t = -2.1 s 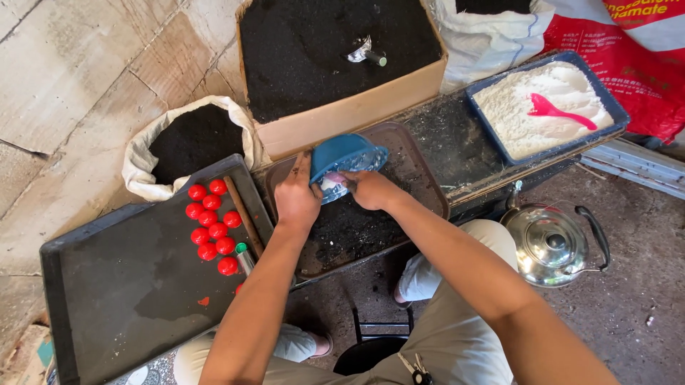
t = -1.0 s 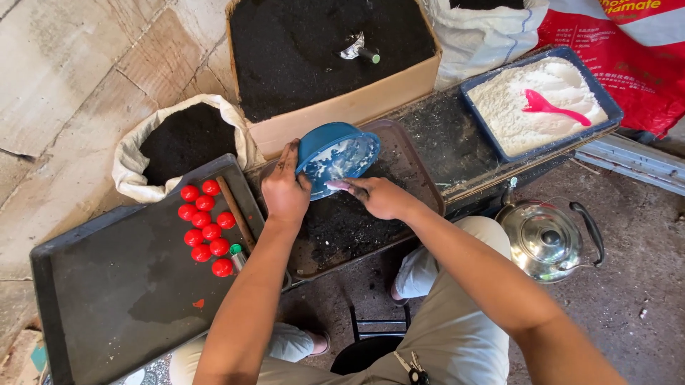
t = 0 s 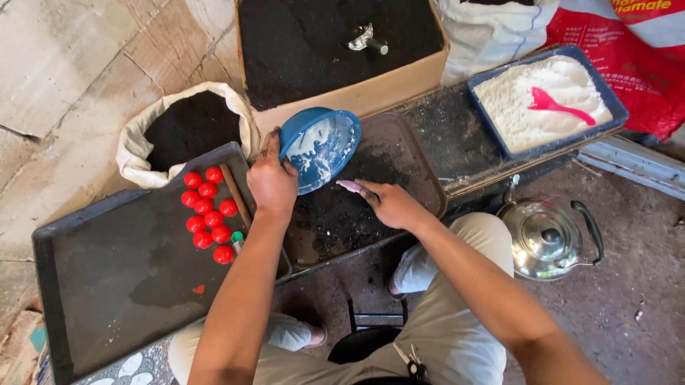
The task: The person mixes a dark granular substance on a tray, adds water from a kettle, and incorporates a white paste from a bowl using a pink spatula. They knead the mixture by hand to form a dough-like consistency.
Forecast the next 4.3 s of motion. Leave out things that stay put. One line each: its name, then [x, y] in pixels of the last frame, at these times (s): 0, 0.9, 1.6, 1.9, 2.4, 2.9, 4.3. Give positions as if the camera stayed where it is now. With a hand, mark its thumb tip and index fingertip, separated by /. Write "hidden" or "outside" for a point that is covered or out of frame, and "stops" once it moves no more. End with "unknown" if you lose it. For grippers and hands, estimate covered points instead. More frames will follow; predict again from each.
blue plastic bowl: [318, 148] [302, 157] [362, 100] [429, 99] [459, 138] stops
light pink spatula: [356, 188] [361, 189] [397, 191] [398, 194] [401, 206] [391, 189] [381, 197]
left hand: [280, 156]/[273, 127] [265, 162]/[259, 149] [320, 97]/[316, 92] [384, 93]/[381, 91] [425, 131]/[414, 131] [385, 106]/[382, 96] [365, 221]/[368, 185]
right hand: [364, 192]/[356, 183] [368, 194]/[361, 184] [402, 199]/[392, 186] [402, 200]/[391, 191] [402, 206]/[395, 200] [395, 194]/[385, 185] [382, 189]/[378, 185]

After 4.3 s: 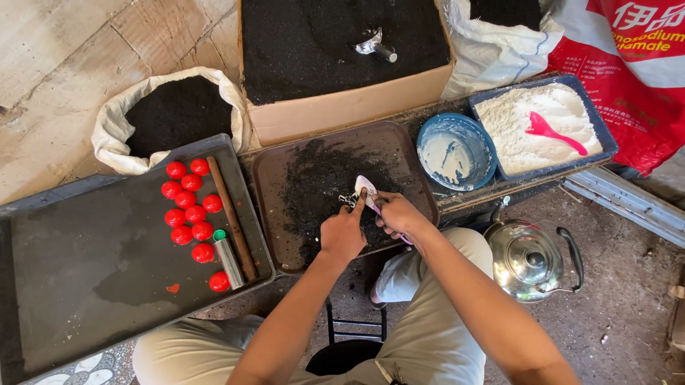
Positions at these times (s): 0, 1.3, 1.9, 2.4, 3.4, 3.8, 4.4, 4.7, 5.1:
light pink spatula: [375, 205] [368, 201] [373, 203] [371, 206] [470, 161] [479, 177] [477, 182] stops
dark granular mixture: [332, 190] [332, 190] [332, 190] [332, 190] [332, 190] [332, 190] [332, 190] [332, 190] [343, 199]
left hand: [356, 229]/[363, 193] [360, 199]/[358, 202] [363, 203]/[358, 205] [364, 197]/[363, 205] [324, 182]/[320, 186] [343, 188]/[335, 189] [322, 185]/[317, 188] [342, 205]/[313, 185] [343, 207]/[330, 189]
right hand: [377, 198]/[372, 193] [371, 206]/[370, 201] [377, 204]/[376, 203] [375, 212]/[374, 209] [472, 162]/[470, 168] [476, 182]/[478, 188] [463, 167]/[481, 160] [363, 213]/[382, 170] [339, 215]/[343, 179]

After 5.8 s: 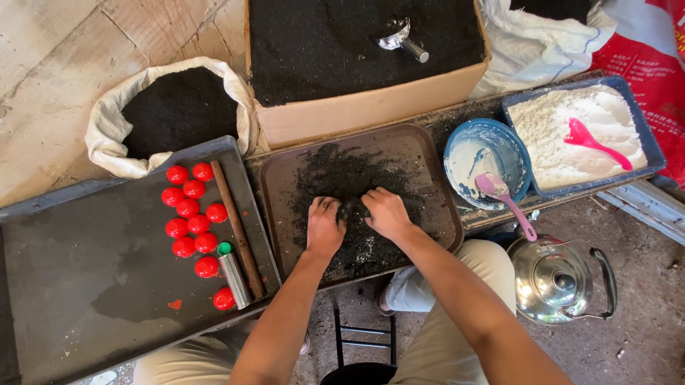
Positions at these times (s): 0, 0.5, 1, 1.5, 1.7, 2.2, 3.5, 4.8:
left hand: [340, 220]/[340, 206] [334, 214]/[336, 214] [346, 216]/[337, 191] [345, 213]/[343, 202] [346, 236]/[343, 207] [348, 240]/[351, 210] [344, 227]/[343, 222] [327, 182]/[308, 164]
right hand: [369, 218]/[365, 204] [384, 216]/[374, 207] [363, 218]/[357, 183] [366, 208]/[360, 197] [379, 229]/[362, 203] [381, 231]/[359, 204] [377, 226]/[361, 206] [345, 193]/[328, 180]

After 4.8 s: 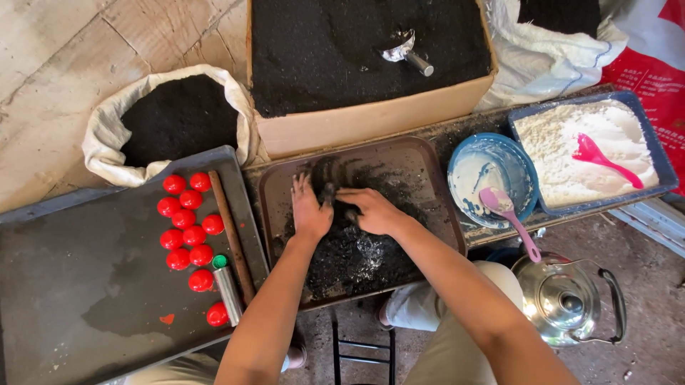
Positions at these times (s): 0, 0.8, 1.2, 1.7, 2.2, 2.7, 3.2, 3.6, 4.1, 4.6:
left hand: [328, 196]/[308, 176] [346, 262]/[353, 226] [344, 235]/[342, 214] [327, 252]/[307, 209] [346, 240]/[341, 213] [343, 222]/[336, 221] [325, 246]/[331, 239] [358, 261]/[348, 218] [345, 240]/[345, 213] [335, 252]/[302, 218]
right hand: [346, 208]/[328, 194] [382, 255]/[356, 218] [375, 233]/[366, 212] [393, 247]/[375, 209] [372, 233]/[358, 205] [377, 219]/[376, 201] [403, 228]/[383, 218] [390, 243]/[364, 195] [377, 237]/[358, 209] [402, 228]/[403, 183]

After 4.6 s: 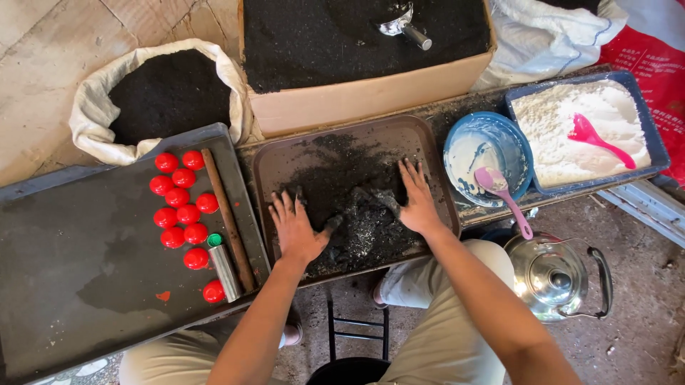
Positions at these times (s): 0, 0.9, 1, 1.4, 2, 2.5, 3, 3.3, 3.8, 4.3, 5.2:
left hand: [330, 231]/[296, 197] [341, 196]/[339, 189] [341, 199]/[337, 185] [345, 247]/[330, 204] [329, 219]/[332, 192] [341, 218]/[326, 178] [335, 211]/[331, 220] [333, 218]/[338, 214] [351, 205]/[339, 178] [347, 184]/[342, 187] [339, 230]/[344, 200]
right hand: [396, 207]/[398, 162] [368, 203]/[367, 192] [374, 208]/[370, 190] [366, 209]/[357, 182] [370, 216]/[354, 190] [383, 219]/[369, 185] [396, 206]/[383, 206] [409, 219]/[392, 187] [369, 200]/[365, 170] [368, 190]/[368, 187] [382, 216]/[354, 194]

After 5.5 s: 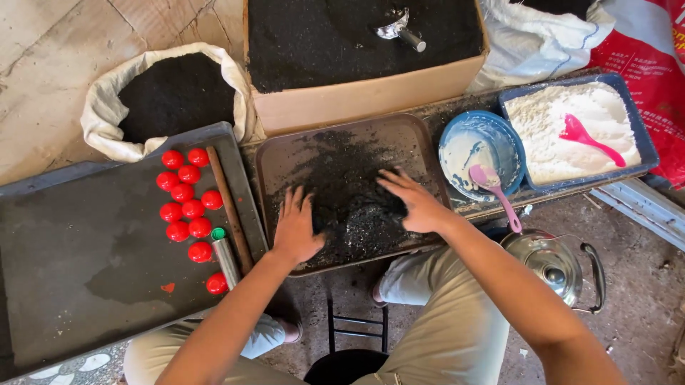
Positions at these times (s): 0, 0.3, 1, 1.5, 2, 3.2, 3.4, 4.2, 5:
dark granular mixture: [359, 215] [360, 215] [346, 200] [341, 203] [345, 212] [353, 206] [354, 207] [355, 211] [362, 203]
left hand: [326, 235]/[310, 196] [345, 231]/[319, 213] [356, 216]/[337, 195] [319, 199]/[299, 184] [347, 176]/[345, 170] [338, 215]/[341, 181] [333, 213]/[335, 182] [352, 232]/[341, 187] [345, 214]/[335, 172]
right hand: [408, 217]/[376, 176] [375, 221]/[389, 190] [364, 196]/[361, 177] [338, 153]/[342, 140] [372, 234]/[346, 195] [380, 198]/[353, 180] [388, 197]/[367, 171] [369, 217]/[356, 187] [413, 221]/[377, 175]

